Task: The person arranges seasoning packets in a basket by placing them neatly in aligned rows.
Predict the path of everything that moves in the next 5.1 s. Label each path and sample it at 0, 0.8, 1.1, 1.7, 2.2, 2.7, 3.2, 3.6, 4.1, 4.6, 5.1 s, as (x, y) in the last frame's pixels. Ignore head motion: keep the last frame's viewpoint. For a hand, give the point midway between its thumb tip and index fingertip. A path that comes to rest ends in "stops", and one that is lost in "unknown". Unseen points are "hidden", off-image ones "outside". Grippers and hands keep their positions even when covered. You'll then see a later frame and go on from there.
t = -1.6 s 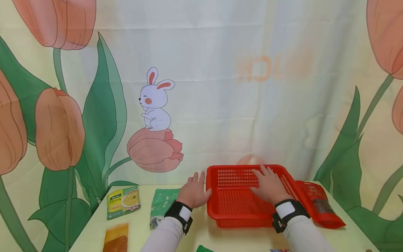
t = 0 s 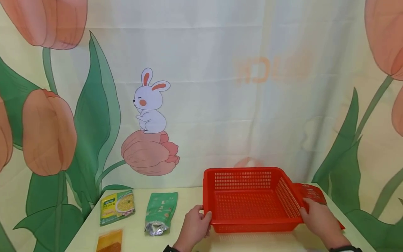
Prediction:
red plastic basket: (249, 200) (244, 200) (239, 199) (229, 201) stops
left hand: (205, 201) (197, 201) (193, 202) (184, 204) (180, 203) (180, 203) (184, 198) (210, 214) (206, 218) stops
right hand: (287, 196) (282, 197) (278, 197) (269, 198) (265, 198) (265, 199) (266, 198) (266, 199) (266, 199) (269, 195) (293, 197)

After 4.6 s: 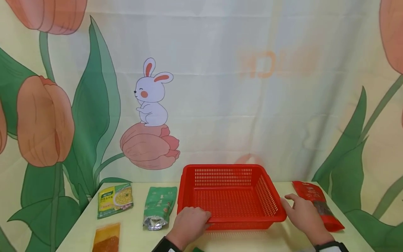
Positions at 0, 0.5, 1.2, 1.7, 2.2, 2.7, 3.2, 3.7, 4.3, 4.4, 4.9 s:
red dried chili packet: (318, 204) (318, 204) (314, 200) (314, 200) (314, 200) (313, 201) (312, 200) (296, 189) (274, 190) (269, 191) (252, 193)
left hand: (205, 213) (205, 214) (205, 213) (205, 213) (205, 213) (205, 214) (206, 213) (205, 213) (205, 213) (205, 213) (215, 210)
right hand: (269, 192) (293, 195) (299, 202) (299, 203) (299, 202) (300, 202) (297, 202) (285, 192) (267, 195) (262, 196) (243, 196)

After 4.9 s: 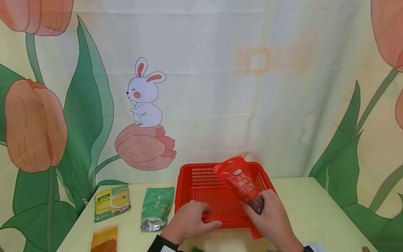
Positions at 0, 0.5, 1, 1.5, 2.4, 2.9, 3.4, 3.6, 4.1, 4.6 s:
red dried chili packet: (246, 192) (232, 191) (228, 198) (226, 199) (234, 211) (241, 225) (240, 222) (241, 216) (257, 179) (259, 170)
left hand: (212, 209) (228, 194) (231, 196) (228, 195) (230, 203) (232, 220) (231, 220) (225, 215) (207, 217) (203, 214)
right hand: (240, 195) (229, 198) (226, 204) (224, 204) (232, 188) (233, 192) (231, 186) (234, 181) (253, 158) (255, 152)

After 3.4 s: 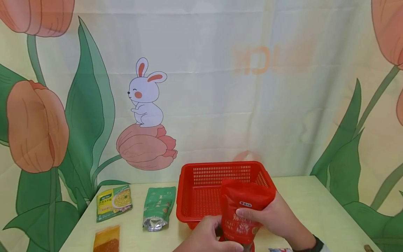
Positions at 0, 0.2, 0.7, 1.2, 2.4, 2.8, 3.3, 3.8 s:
red dried chili packet: (242, 220) (242, 215) (258, 178) (260, 169) (257, 179) stops
left hand: (233, 218) (227, 214) (209, 216) (205, 213) stops
right hand: (233, 185) (235, 179) (254, 157) (256, 151) (247, 157) (246, 159) (244, 163) (245, 165)

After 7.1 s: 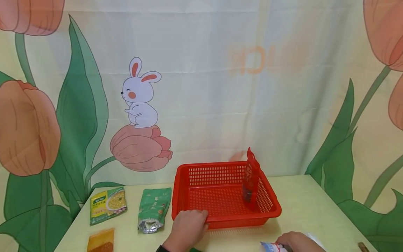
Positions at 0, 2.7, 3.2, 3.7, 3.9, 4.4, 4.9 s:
white and blue salt bag: (291, 247) (249, 219) (259, 225) (256, 223) (255, 222) (256, 212) (248, 202)
left hand: (203, 213) (234, 227) unknown
right hand: (261, 241) (262, 203) (249, 208) (245, 204) (245, 201) (243, 191) (235, 186)

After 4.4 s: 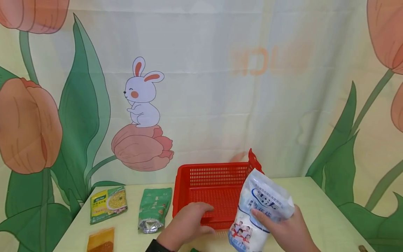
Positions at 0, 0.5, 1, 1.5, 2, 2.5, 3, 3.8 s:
white and blue salt bag: (258, 213) (249, 204) (235, 182) (229, 183) (228, 182) (227, 185) (227, 188) (235, 186)
right hand: (245, 193) (237, 187) (226, 167) (220, 167) (220, 169) (220, 176) (221, 183) (227, 182)

